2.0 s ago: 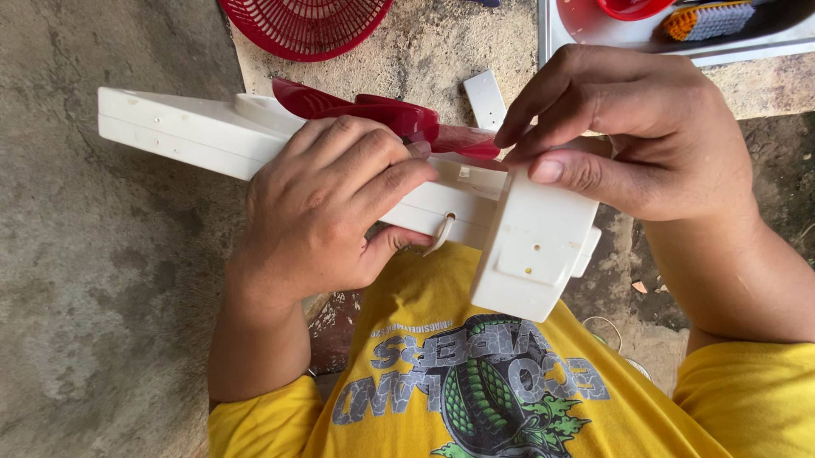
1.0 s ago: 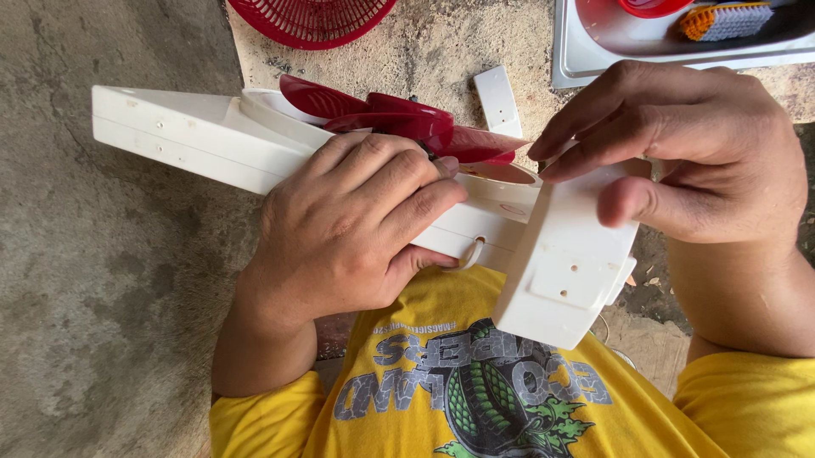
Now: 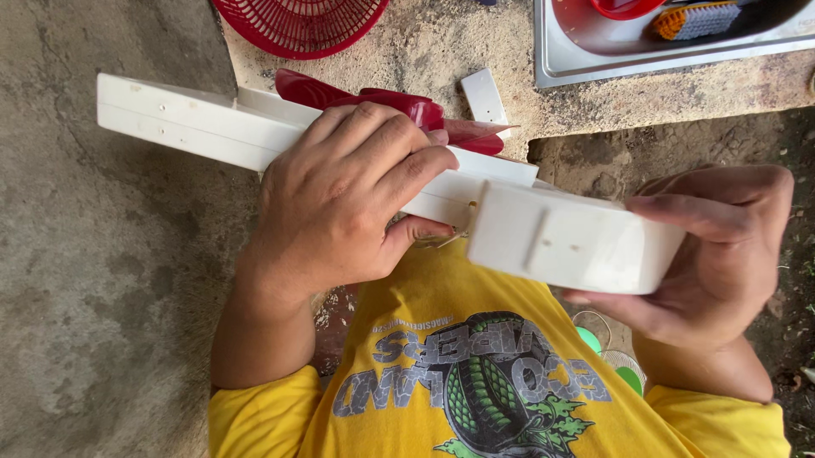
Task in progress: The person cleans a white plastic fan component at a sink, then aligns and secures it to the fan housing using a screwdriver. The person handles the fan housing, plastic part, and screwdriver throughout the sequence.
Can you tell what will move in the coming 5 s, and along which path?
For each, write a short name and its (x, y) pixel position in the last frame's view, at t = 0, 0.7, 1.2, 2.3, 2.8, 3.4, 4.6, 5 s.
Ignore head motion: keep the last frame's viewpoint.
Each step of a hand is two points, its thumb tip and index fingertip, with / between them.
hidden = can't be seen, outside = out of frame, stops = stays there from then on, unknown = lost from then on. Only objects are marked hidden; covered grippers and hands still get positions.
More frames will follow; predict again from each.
white plastic fan foot: (573, 239) (538, 217) (668, 197) (655, 222) (531, 202) (549, 219) (573, 257) (550, 254)
left hand: (433, 215)/(441, 155) (433, 212)/(437, 150) (442, 215)/(437, 150) (443, 216)/(442, 153) (430, 210)/(441, 151) (449, 226)/(443, 152) (433, 213)/(443, 152) (413, 212)/(441, 157)
right hand: (561, 287)/(647, 201) (529, 252)/(605, 183) (746, 229)/(741, 155) (671, 214)/(738, 224) (526, 249)/(567, 224) (533, 259)/(531, 220) (591, 292)/(543, 239) (547, 333)/(525, 231)

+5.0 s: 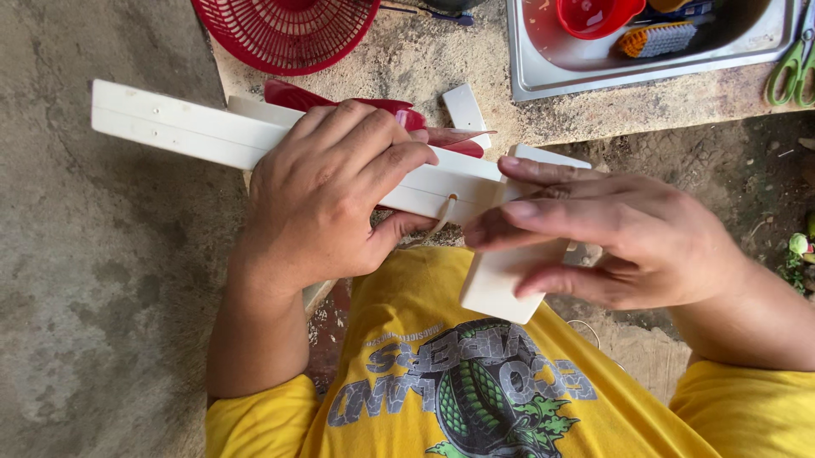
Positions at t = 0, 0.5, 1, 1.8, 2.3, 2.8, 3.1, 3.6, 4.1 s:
white fan housing with red blades: (341, 153) (342, 157) (343, 155) (365, 162) (363, 162) stops
white plastic fan foot: (525, 235) (525, 246) (542, 213) (556, 187) (536, 177) (530, 186) (569, 186) (685, 160) (585, 195)
left hand: (399, 209)/(422, 153) (415, 219)/(418, 156) (419, 214)/(423, 156) (438, 214)/(426, 152) stops
right hand: (528, 314)/(498, 212) (526, 306)/(507, 241) (562, 276)/(567, 136) (517, 247)/(555, 180) (531, 265)/(556, 194) (564, 258)/(560, 206) (519, 301)/(543, 243) (724, 171)/(758, 131) (601, 148)/(611, 96)

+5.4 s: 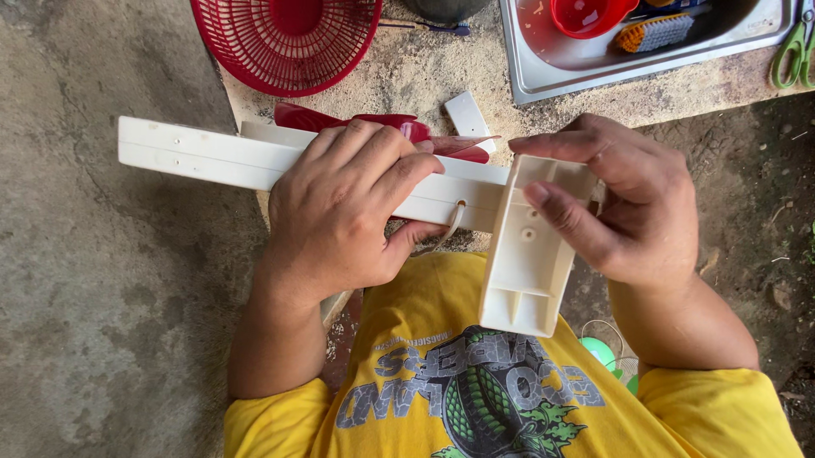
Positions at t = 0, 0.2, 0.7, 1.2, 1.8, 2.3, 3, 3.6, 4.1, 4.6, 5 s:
white fan housing with red blades: (357, 172) (359, 172) (359, 169) (347, 160) (353, 157) (356, 157) (357, 152) (362, 153) (355, 157) stops
white plastic fan foot: (535, 244) (533, 246) (525, 248) (570, 241) (532, 233) (526, 242) (530, 241) (526, 228) (570, 239) (544, 239) (528, 230)
left hand: (432, 222)/(429, 164) (431, 221)/(429, 165) (433, 220)/(427, 162) (437, 216)/(427, 156) (432, 212)/(428, 159) (432, 206)/(428, 156) (433, 208)/(430, 154) (435, 205)/(431, 156) (430, 206)/(432, 159) (436, 202)/(434, 153) (423, 206)/(430, 158)
right hand: (537, 192)/(535, 162) (528, 189)/(531, 166) (529, 195)/(524, 150) (578, 186)/(575, 151) (532, 186)/(532, 149) (531, 197)/(528, 160) (528, 203)/(525, 163) (516, 190)/(513, 151) (581, 182)/(598, 189) (551, 193)/(558, 164) (529, 184)/(524, 144)

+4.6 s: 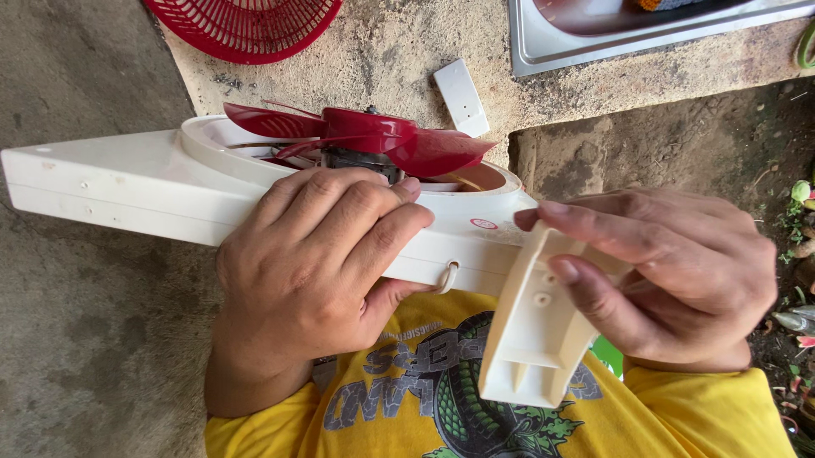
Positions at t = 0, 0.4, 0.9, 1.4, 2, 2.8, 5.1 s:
white fan housing with red blades: (321, 204) (323, 201) (323, 198) (320, 206) (315, 222) (315, 245) (212, 246)
white plastic fan foot: (548, 314) (531, 310) (525, 308) (520, 307) (522, 319) (516, 336) (509, 358)
left hand: (423, 258)/(421, 203) (408, 259)/(416, 207) (409, 259)/(414, 210) (416, 283)/(418, 205) (480, 332)/(539, 270) (511, 300)/(509, 266) (494, 271)/(470, 233)
right hand: (559, 257)/(569, 225) (533, 248)/(531, 203) (525, 253)/(525, 204) (507, 251)/(513, 204) (518, 250)/(535, 208) (569, 233)/(549, 174) (316, 208)/(317, 195)

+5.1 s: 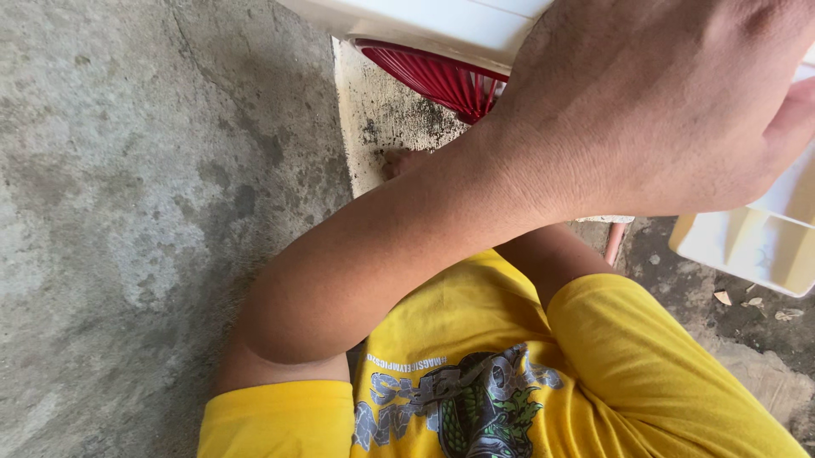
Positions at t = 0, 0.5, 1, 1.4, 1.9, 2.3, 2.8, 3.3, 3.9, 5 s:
white fan housing with red blades: (433, 25) (503, 18) (628, 25) (693, 39) (629, 7) outside outside outside outside outside
white plastic fan foot: (770, 204) outside outside outside outside outside outside outside outside outside
right hand: (405, 151)/(409, 141) (493, 125)/(487, 114) (604, 156)/(589, 138) (720, 192)/(715, 186) (729, 197)/(804, 141) (732, 194)/(778, 140) (746, 191)/(798, 145) (756, 182)/(802, 131) (761, 178)/(803, 126) (679, 138)/(675, 139)

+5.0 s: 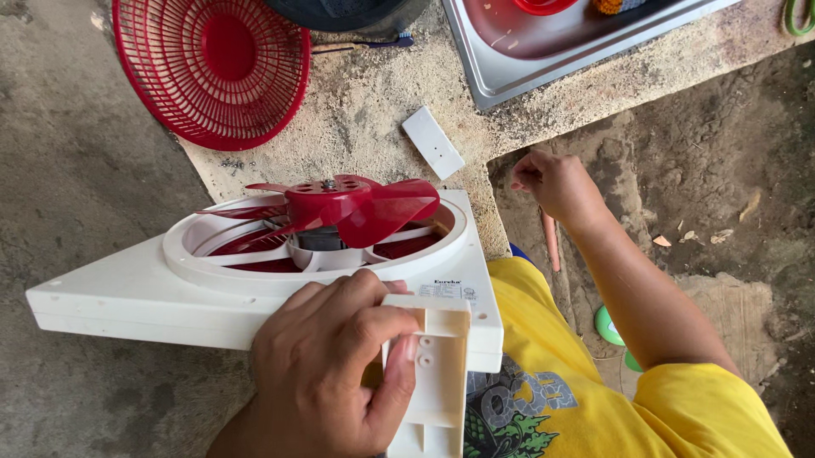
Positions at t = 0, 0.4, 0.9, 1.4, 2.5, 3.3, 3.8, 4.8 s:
white fan housing with red blades: (306, 274) (290, 259) (297, 238) (294, 227) (294, 251) (238, 275) (230, 296) (241, 304)
white plastic fan foot: (427, 379) (418, 365) (424, 334) (413, 306) hidden (400, 343) (394, 359) (414, 346)
small black screwdriver: hidden hidden hidden hidden hidden (417, 137) (395, 180) (395, 180)
left hand: (409, 344)/(405, 315) (403, 341)/(396, 311) (401, 320)/(396, 288) (389, 296)/(372, 299) (398, 302)/(386, 308) (384, 308)/(370, 296) (381, 319)/(364, 308) (394, 306)/(380, 299)
right hand: (518, 174)/(518, 173) (514, 167)/(517, 164) (512, 137)/(509, 136) outside outside (449, 66)/(460, 63) (474, 90)/(474, 88) (509, 205)/(518, 184)

